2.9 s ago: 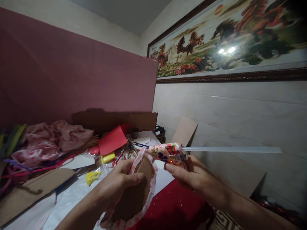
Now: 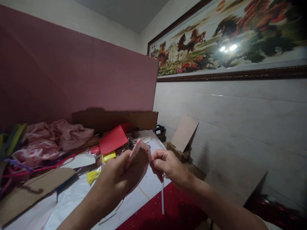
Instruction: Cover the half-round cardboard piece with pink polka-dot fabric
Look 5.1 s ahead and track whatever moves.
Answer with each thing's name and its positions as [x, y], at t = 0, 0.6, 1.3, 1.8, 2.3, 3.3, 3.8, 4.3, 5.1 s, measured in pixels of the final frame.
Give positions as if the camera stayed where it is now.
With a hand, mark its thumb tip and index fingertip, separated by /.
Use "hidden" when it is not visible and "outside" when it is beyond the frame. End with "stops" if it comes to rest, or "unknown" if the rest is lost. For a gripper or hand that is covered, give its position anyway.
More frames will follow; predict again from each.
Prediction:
half-round cardboard with pink polka-dot fabric: [137, 167] [130, 170] [138, 165] [137, 165] [138, 178] [134, 184] [134, 183] [137, 185] [132, 181]
left hand: [146, 164]/[145, 168] [144, 160]/[140, 166] [146, 164]/[141, 171] [145, 163]/[143, 167] [143, 165]/[147, 156] [142, 169]/[146, 154] [144, 165]/[146, 156] [145, 167]/[146, 149] [142, 162]/[141, 149]
right hand: [153, 163]/[154, 165] [146, 160]/[148, 166] [146, 162]/[151, 167] [149, 158]/[149, 164] [154, 156]/[155, 170] [151, 160]/[161, 185] [150, 161]/[158, 178] unknown

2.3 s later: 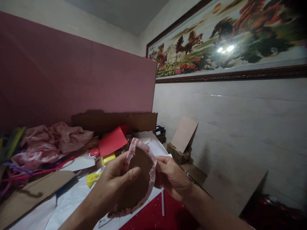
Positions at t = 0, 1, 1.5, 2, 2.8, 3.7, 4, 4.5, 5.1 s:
half-round cardboard with pink polka-dot fabric: [136, 180] [132, 185] [133, 185] [135, 186] [130, 183] [128, 181] stops
left hand: [141, 167]/[145, 158] [140, 171]/[144, 155] [142, 166]/[145, 158] [143, 168]/[145, 151] [140, 164]/[140, 151] [138, 162]/[138, 150] stops
right hand: [152, 157]/[154, 171] [150, 162]/[159, 187] [148, 162]/[156, 180] unknown

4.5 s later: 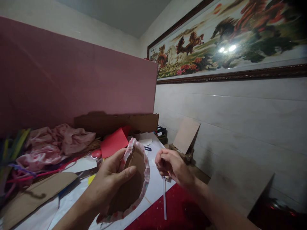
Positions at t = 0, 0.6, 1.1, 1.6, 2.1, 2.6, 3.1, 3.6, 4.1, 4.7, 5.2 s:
half-round cardboard with pink polka-dot fabric: [128, 183] [128, 184] [120, 179] [113, 175] [115, 178] [127, 184] [131, 189] [129, 192] [133, 192] stops
left hand: [138, 164]/[138, 152] [139, 166]/[138, 154] [131, 159]/[129, 147] [125, 155]/[123, 142] [127, 157]/[127, 142] [137, 167]/[140, 148] [139, 172]/[143, 149] [142, 171]/[144, 154] [142, 178]/[143, 150] [144, 179]/[146, 153] [145, 176]/[145, 153]
right hand: [159, 156]/[162, 164] [157, 153]/[158, 155] [162, 144]/[160, 152] [144, 156]/[146, 165] [141, 158]/[148, 167] [146, 146]/[145, 165] [146, 153]/[151, 174] [142, 157]/[145, 171] [143, 149]/[143, 163] [142, 155]/[153, 176] [146, 155]/[152, 174]

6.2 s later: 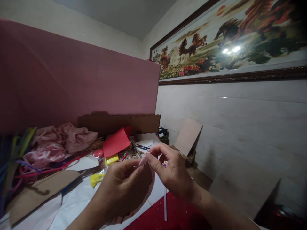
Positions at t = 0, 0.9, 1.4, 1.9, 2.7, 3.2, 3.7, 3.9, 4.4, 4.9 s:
half-round cardboard with pink polka-dot fabric: [137, 190] [134, 192] [134, 193] [134, 196] [133, 191] [134, 192] [136, 190] [135, 190] [129, 185] [119, 177]
left hand: [154, 165]/[157, 173] [150, 166]/[154, 169] [146, 168]/[152, 170] [146, 170]/[150, 175] [142, 161]/[148, 162] [148, 166]/[151, 174] [149, 169]/[152, 169] [147, 165]/[151, 169] [139, 153]/[141, 159] [128, 151]/[128, 154]
right hand: [148, 153]/[149, 158] [148, 156]/[149, 155] [148, 164]/[144, 164] [148, 169]/[142, 162] [161, 171]/[159, 163] [143, 161]/[150, 151] [142, 160]/[146, 148] [143, 161]/[144, 149] [160, 155]/[162, 159] [150, 156]/[155, 166]

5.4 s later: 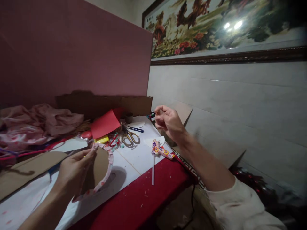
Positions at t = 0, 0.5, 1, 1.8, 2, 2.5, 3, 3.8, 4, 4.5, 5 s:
half-round cardboard with pink polka-dot fabric: [96, 171] [97, 174] [102, 177] [102, 174] [105, 177] [106, 176] [111, 172] [116, 175] [116, 170] [84, 147] [68, 149]
wooden skewer: [129, 163] [129, 163] hidden hidden hidden hidden hidden hidden hidden [123, 160] [121, 159]
left hand: [100, 150]/[98, 150] [97, 152]/[101, 153] [99, 153]/[103, 157] [97, 154]/[101, 156] [91, 153]/[101, 157] [99, 155]/[104, 156] [95, 151]/[107, 154] [96, 153]/[105, 164] [100, 155]/[102, 162] [66, 151]/[68, 150] [37, 149]/[43, 148]
right hand: [154, 109]/[156, 111] [112, 146]/[119, 148] [117, 151]/[118, 153] [109, 161]/[115, 164] [108, 162]/[115, 165] [110, 162]/[117, 164] [112, 157]/[117, 160] [112, 158]/[118, 163] [118, 148]/[119, 154] [128, 167]/[124, 165] [124, 160]/[118, 164]

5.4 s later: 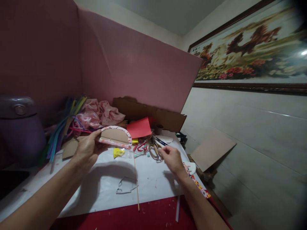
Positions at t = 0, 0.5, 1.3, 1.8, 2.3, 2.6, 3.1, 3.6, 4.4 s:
half-round cardboard with pink polka-dot fabric: [115, 137] [123, 152] [143, 187] [142, 182] [140, 180] [139, 181] [139, 180] [139, 180] [138, 176]
red paper sheet: [139, 128] [139, 128] [137, 127] [131, 129] stops
right hand: [158, 150]/[158, 154] [162, 136]/[163, 134] [142, 135]/[144, 133] [149, 135]/[150, 132] [147, 136]/[147, 133] [150, 135]/[150, 132] [147, 136]/[147, 133] [157, 143]/[158, 140] [143, 140]/[142, 136]

